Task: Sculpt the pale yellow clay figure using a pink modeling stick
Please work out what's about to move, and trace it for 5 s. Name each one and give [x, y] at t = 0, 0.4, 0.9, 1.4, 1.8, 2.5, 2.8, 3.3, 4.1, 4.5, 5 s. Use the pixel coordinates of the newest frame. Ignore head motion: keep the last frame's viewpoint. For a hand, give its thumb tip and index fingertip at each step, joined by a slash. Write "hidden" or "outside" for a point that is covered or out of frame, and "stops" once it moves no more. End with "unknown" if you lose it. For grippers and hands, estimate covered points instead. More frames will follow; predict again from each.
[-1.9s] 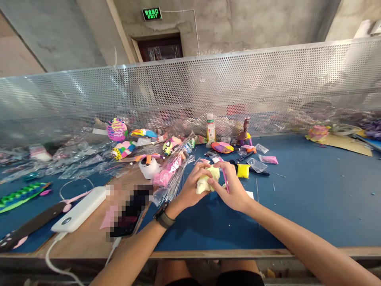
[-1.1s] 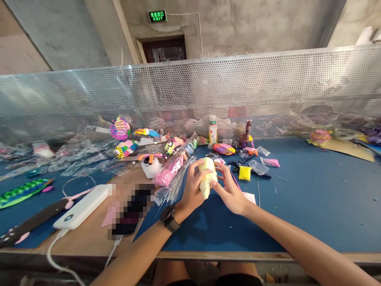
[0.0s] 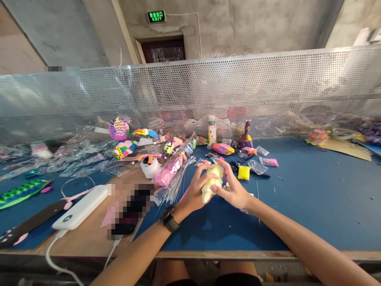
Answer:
pale yellow clay figure: [212, 182] [213, 184] [213, 186] [213, 184] [212, 185] [205, 176] [209, 177] [210, 178] [206, 176] [203, 173] [204, 177]
pink modeling stick: hidden hidden hidden hidden hidden [219, 177] [217, 184] [218, 185] [217, 181] [231, 176] [234, 167]
left hand: [217, 188]/[218, 180] [219, 191]/[219, 182] [221, 194]/[220, 184] [219, 192]/[220, 184] [219, 192]/[219, 183] [212, 182]/[211, 172] [214, 182]/[215, 175] [214, 182]/[215, 175] [213, 181]/[211, 172] [212, 178]/[207, 167] [210, 182]/[211, 174]
right hand: [211, 187]/[215, 160] [211, 190]/[213, 162] [211, 195]/[212, 163] [212, 189]/[212, 164] [211, 192]/[212, 164] [215, 186]/[207, 181] [209, 191]/[203, 185] [209, 191]/[203, 186] [215, 188]/[205, 182] [228, 179]/[221, 166] [224, 167]/[217, 175]

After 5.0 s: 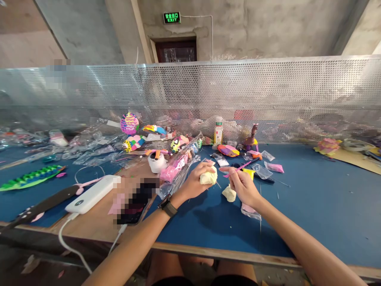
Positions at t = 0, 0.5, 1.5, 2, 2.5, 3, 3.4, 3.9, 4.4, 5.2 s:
pink modeling stick: [239, 169] [225, 181] [225, 187] [226, 187] [227, 190] [227, 188] [231, 170] [228, 174] [227, 176] [235, 179]
left hand: [214, 182]/[215, 174] [217, 187]/[218, 179] [217, 192]/[218, 173] [217, 193]/[218, 173] [217, 192]/[217, 178] [217, 189]/[216, 178] [212, 180]/[213, 172] stops
right hand: [229, 168]/[221, 176] [218, 184]/[215, 185] [219, 184]/[213, 186] [220, 186]/[215, 190] [220, 191]/[215, 193] [222, 187]/[214, 187] [213, 182]/[223, 171] [214, 182]/[220, 171] [213, 182]/[220, 169] [222, 173]/[221, 177]

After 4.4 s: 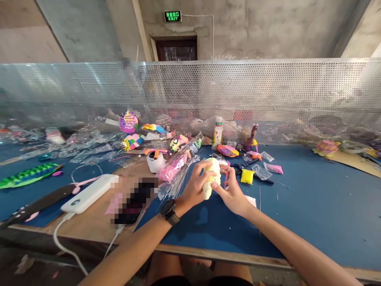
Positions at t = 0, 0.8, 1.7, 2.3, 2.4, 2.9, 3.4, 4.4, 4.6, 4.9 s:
pink modeling stick: [227, 176] [235, 180] [233, 181] hidden hidden hidden hidden hidden hidden hidden
left hand: [213, 181]/[216, 176] [212, 180]/[215, 171] [216, 189]/[215, 178] [217, 191]/[212, 180] [217, 191]/[212, 181] [214, 190]/[215, 179] [216, 191]/[214, 176] [215, 181]/[216, 167] [216, 182]/[217, 169] [213, 178]/[215, 166]
right hand: [212, 182]/[219, 169] [221, 173]/[220, 177] [219, 180]/[218, 178] [220, 184]/[219, 180] [220, 185]/[219, 180] [217, 188]/[215, 177] [219, 185]/[215, 175] [220, 174]/[225, 182] [221, 173]/[223, 180] [222, 172]/[227, 182]

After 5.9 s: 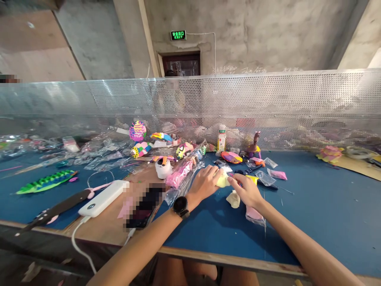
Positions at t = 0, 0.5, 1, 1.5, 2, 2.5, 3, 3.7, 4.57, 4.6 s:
pale yellow clay figure: [223, 178] [226, 176] [226, 176] [227, 177] [221, 174] [220, 183] [220, 179] [218, 186] [219, 181] [219, 180]
left hand: [222, 180]/[223, 171] [222, 177]/[225, 170] [220, 175]/[226, 170] [222, 176]/[227, 171] [230, 184]/[227, 178] [228, 183]/[230, 182] [231, 185]/[223, 181] [225, 190]/[227, 189] [225, 184]/[221, 178] [224, 183]/[221, 176]
right hand: [229, 176]/[237, 187] [235, 172]/[238, 187] [231, 176]/[237, 188] [232, 175]/[234, 188] [238, 171]/[234, 172] [233, 182]/[225, 177] [225, 181]/[224, 177] [229, 182]/[228, 186] [223, 187]/[224, 188] [222, 187]/[224, 189]

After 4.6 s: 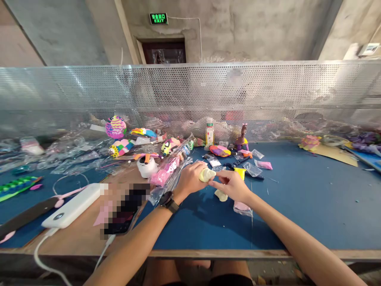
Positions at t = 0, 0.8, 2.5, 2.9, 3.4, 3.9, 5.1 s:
left hand: [212, 177]/[209, 171] [216, 186]/[209, 172] [211, 167]/[214, 171] [212, 168]/[215, 170] [221, 182]/[216, 164] [213, 174]/[210, 160] [213, 183]/[209, 173]
right hand: [209, 182]/[212, 184] [213, 176]/[214, 174] [216, 170]/[221, 177] [216, 172]/[221, 175] [215, 173]/[219, 180] [217, 172]/[217, 167] [215, 174]/[212, 170]

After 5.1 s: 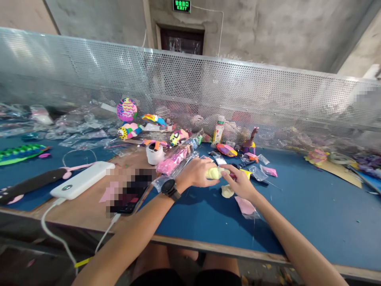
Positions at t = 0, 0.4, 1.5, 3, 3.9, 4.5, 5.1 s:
right hand: [222, 172]/[219, 167] [229, 167]/[222, 165] [226, 173]/[223, 170] [225, 171]/[223, 169] [224, 173]/[222, 170] [226, 172]/[222, 171] [220, 175]/[219, 168]

